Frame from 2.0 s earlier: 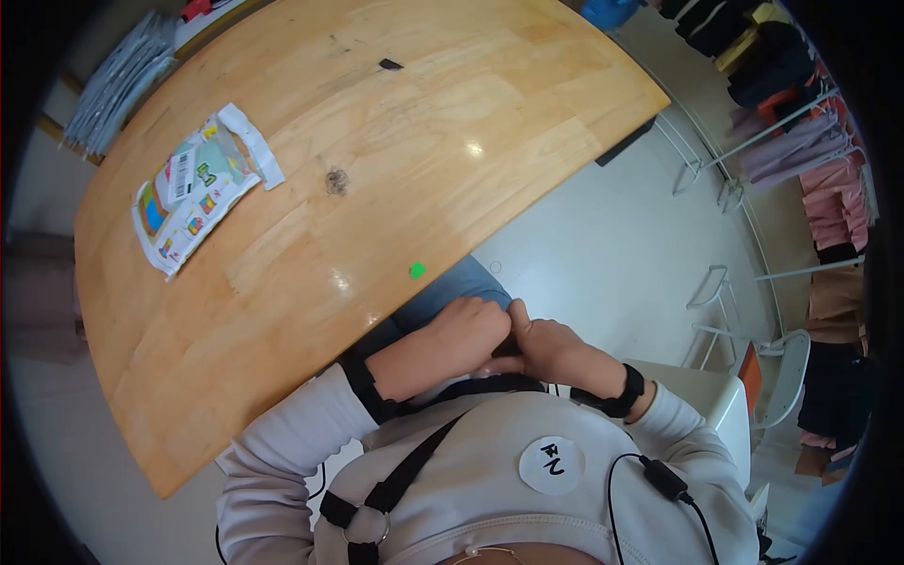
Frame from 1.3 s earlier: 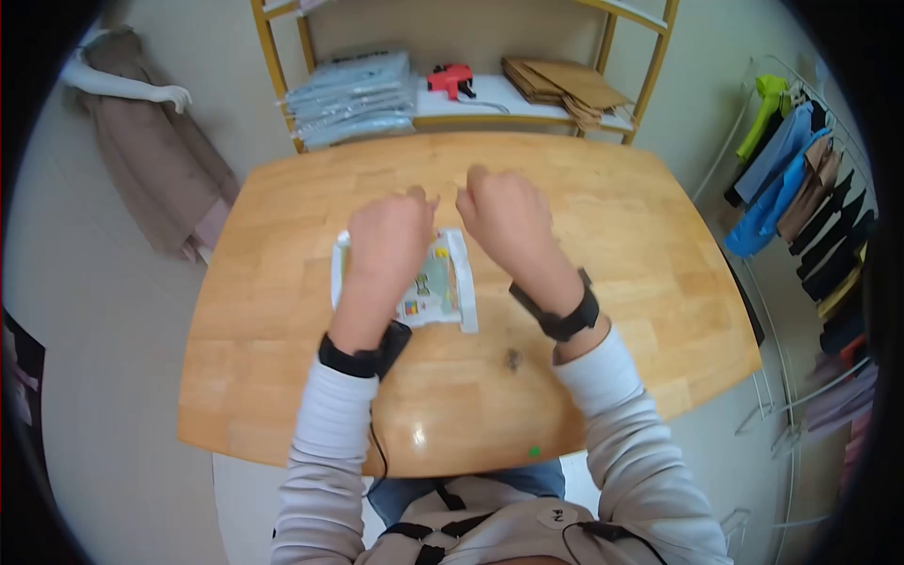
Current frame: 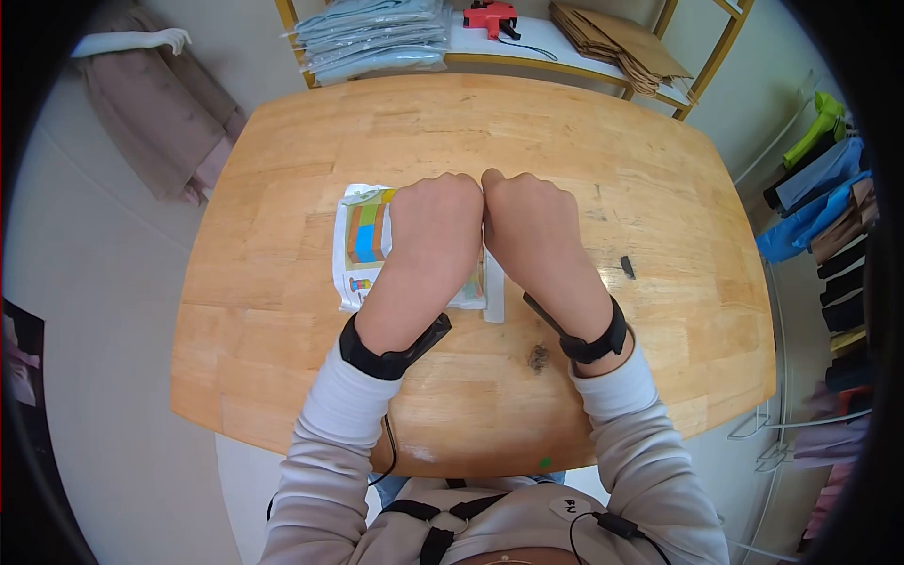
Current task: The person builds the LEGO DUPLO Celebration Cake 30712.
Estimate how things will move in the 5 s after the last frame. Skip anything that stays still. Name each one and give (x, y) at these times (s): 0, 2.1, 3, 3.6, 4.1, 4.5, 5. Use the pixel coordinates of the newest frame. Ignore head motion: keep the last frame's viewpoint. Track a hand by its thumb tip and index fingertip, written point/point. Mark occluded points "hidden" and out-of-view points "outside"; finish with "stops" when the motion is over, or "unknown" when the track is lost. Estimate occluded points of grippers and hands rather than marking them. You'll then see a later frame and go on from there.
white printed DUPLO plastic bag: (379, 247) (379, 247) (379, 247) (379, 247) (443, 227) (482, 201) (516, 139)
left hand: (463, 207)/(455, 205) (462, 218)/(458, 212) (459, 218)/(458, 212) (352, 189)/(327, 200) (395, 168)/(369, 181) (470, 126)/(449, 126) (486, 70)/(469, 66)
right hand: (494, 208)/(498, 203) (490, 218)/(495, 211) (493, 218)/(493, 212) (507, 207)/(514, 192) (545, 219)/(544, 210) (553, 206)/(545, 202) (586, 190)/(577, 184)

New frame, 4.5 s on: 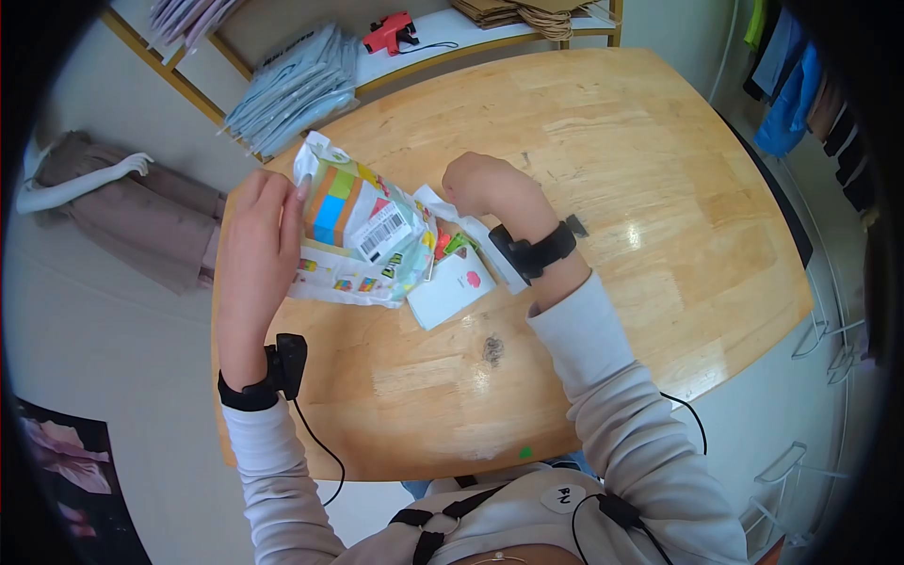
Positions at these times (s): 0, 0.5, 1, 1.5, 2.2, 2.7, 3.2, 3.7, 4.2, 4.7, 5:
white printed DUPLO plastic bag: (362, 230) (335, 176) (267, 333) (273, 352) stops
paper instruction sheet: (451, 288) (451, 288) (451, 288) (427, 327) (307, 254) (282, 262) (398, 298) (366, 270) (389, 279) (387, 271) (506, 276)
left hand: (299, 187)/(292, 193) (257, 160)/(256, 158) (201, 327)/(208, 334) (288, 328)/(286, 304) (258, 241)/(323, 184) (200, 244)/(270, 153) (297, 215)/(420, 191) (305, 238)/(359, 160) (309, 238)/(415, 183) (332, 247)/(410, 213) (452, 250)/(469, 231)
right hand: (467, 196)/(462, 195) (480, 169)/(471, 167) (436, 230)/(430, 205) (467, 326)/(464, 304) (315, 208)/(338, 199) (333, 270)/(351, 259) (388, 300)/(349, 282) (415, 272)/(444, 251) (448, 273)/(455, 277) (453, 274)/(473, 266) (590, 234)/(614, 238)

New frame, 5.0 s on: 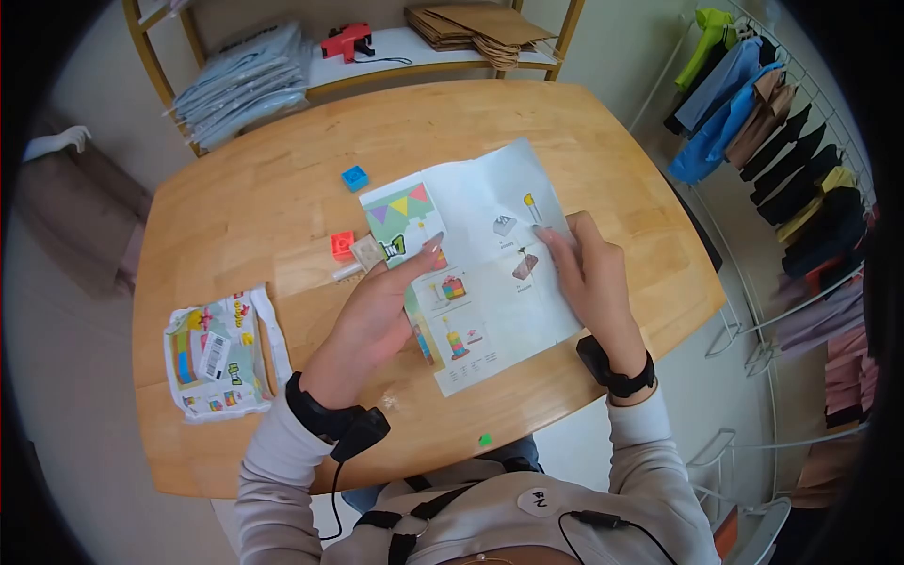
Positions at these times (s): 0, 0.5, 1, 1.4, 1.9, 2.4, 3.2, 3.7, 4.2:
paper instruction sheet: (473, 264) (532, 267) (514, 248) (528, 242) stops
blue square brick: (355, 178) (355, 178) (355, 178) (353, 181) (356, 227) stops
brown 2x4 plate: (387, 226) (387, 226) (387, 226) (384, 230) (389, 225) (394, 220) (398, 294) (401, 338) (404, 346)
coral flower piece: (403, 244) (403, 244) (403, 244) (398, 244) (418, 297) stops
left hand: (426, 238)/(435, 225) (456, 271)/(452, 263) (340, 191)/(353, 179) (356, 192)/(361, 172) (360, 240)/(370, 218) (382, 229)/(381, 208) (407, 370)/(401, 354) (368, 357)/(376, 337) (375, 354)/(378, 332)
right hand: (545, 230)/(563, 234) (527, 283)/(540, 232) (502, 283)/(488, 233) (407, 246)/(385, 218) (388, 256)/(383, 239) (404, 223)/(406, 205) (434, 363)/(424, 342) (414, 372)/(410, 357) (435, 391)/(429, 376)

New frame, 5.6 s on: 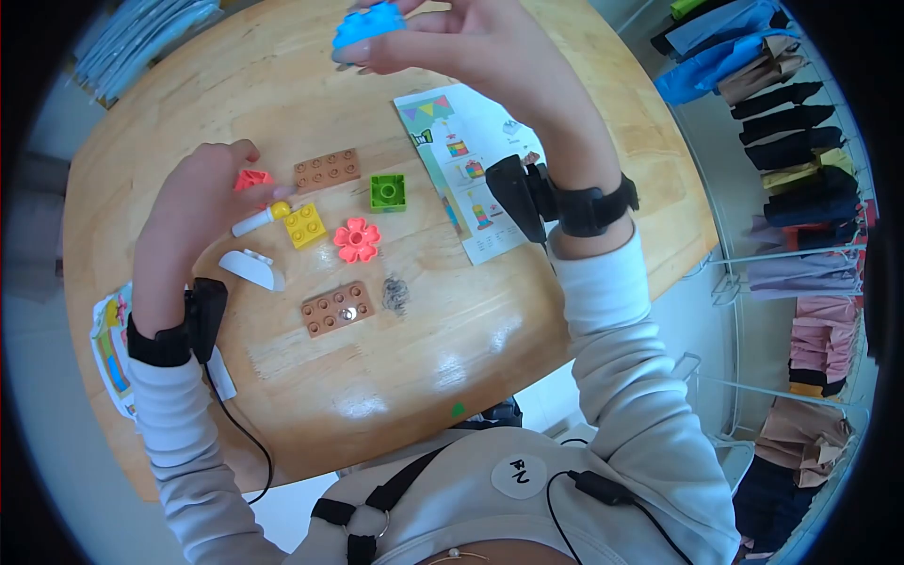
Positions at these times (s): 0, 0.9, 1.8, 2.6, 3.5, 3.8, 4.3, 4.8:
blue square brick: (367, 31) outside (318, 1) (291, 21) (370, 61) outside (313, 16) (237, 113)
coral square brick with number 2: (253, 181) (261, 159) (228, 151) (209, 139) (179, 200) (233, 175) (216, 152) (216, 215)
left hand: (276, 190)/(247, 159) (271, 156)/(263, 143) (183, 118)/(249, 83) (160, 125)/(248, 80) (166, 140)/(179, 162) (156, 142)/(233, 112) (160, 131)/(224, 99) (156, 139)/(253, 130)
right hand: (348, 46)/(368, 12) (418, 7)/outside outside (297, 20)/outside (410, 121)/outside outside outside (229, 110)/(254, 62)

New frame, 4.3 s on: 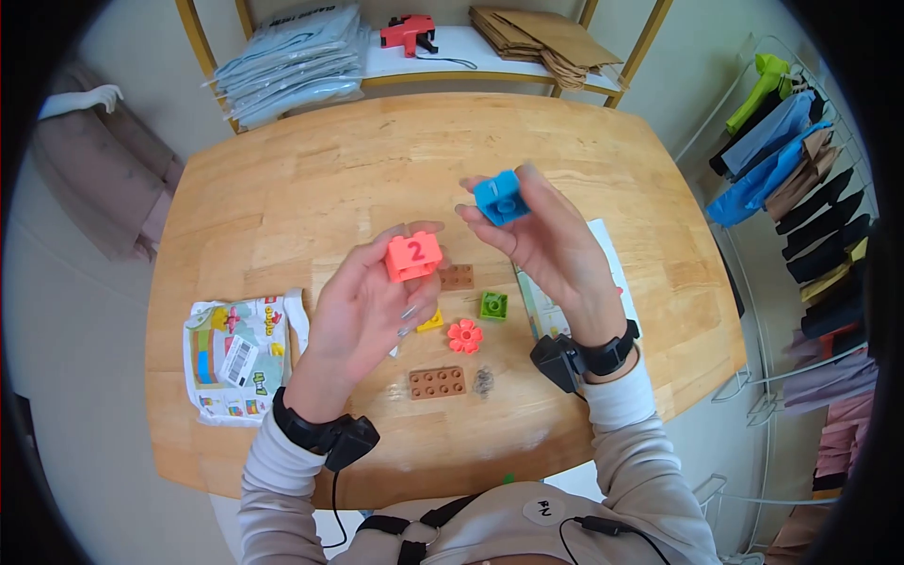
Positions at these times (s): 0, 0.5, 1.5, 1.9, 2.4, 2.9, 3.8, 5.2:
blue square brick: (501, 198) (461, 251) (560, 280) (527, 346) (477, 433) (479, 429) (469, 448) (458, 453)
coral square brick with number 2: (414, 256) (411, 298) (480, 295) (436, 362) (434, 433) (441, 430) (443, 451) (439, 445)
left hand: (373, 222)/(425, 221) (371, 227)/(451, 256) (513, 318)/(511, 264) (465, 399)/(461, 333) (456, 446)/(444, 409) (459, 442)/(452, 370) (454, 462)/(463, 393) (441, 465)/(454, 420)
right hand: (529, 173)/(500, 169) (458, 250)/(473, 224) (564, 310)/(580, 255) (535, 372)/(537, 317) (482, 449)/(474, 405) (487, 445)/(476, 404) (467, 463)/(457, 423) (470, 454)/(458, 429)

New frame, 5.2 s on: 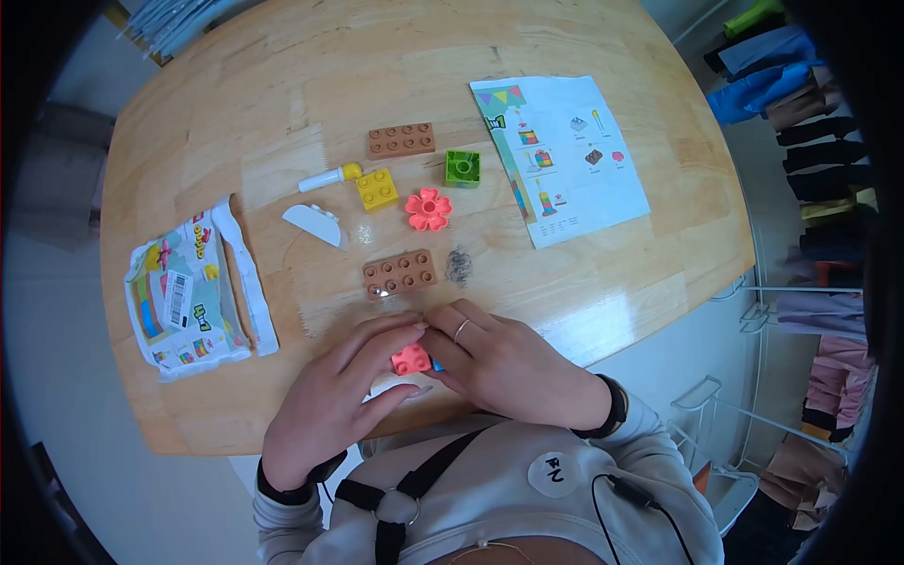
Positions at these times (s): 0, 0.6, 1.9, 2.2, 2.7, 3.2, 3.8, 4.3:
blue square brick: (436, 364) (443, 339) (444, 331) (444, 331) (444, 331) (444, 331) (443, 331) (459, 345)
coral square brick with number 2: (410, 357) (402, 336) (409, 341) (409, 341) (409, 341) (409, 341) (411, 338) (402, 349)
yellow square brick: (376, 188) (376, 188) (376, 188) (384, 190) (352, 292) (334, 332) (347, 315) (347, 315)
green square brick: (462, 168) (462, 168) (462, 168) (460, 160) (523, 265) (501, 300) (484, 274) (484, 274)
left hand: (413, 386)/(421, 324) (409, 358)/(399, 307) (356, 267)/(340, 212) (372, 207)/(381, 157) (341, 325)/(345, 257) (322, 355)/(326, 308) (399, 354)/(389, 308) (382, 379)/(406, 327)
right hand: (450, 367)/(431, 334) (460, 364)/(466, 323) (502, 297)/(490, 235) (467, 189)/(439, 159) (519, 283)/(502, 225) (506, 316)/(482, 270) (464, 350)/(443, 302) (497, 366)/(463, 331)

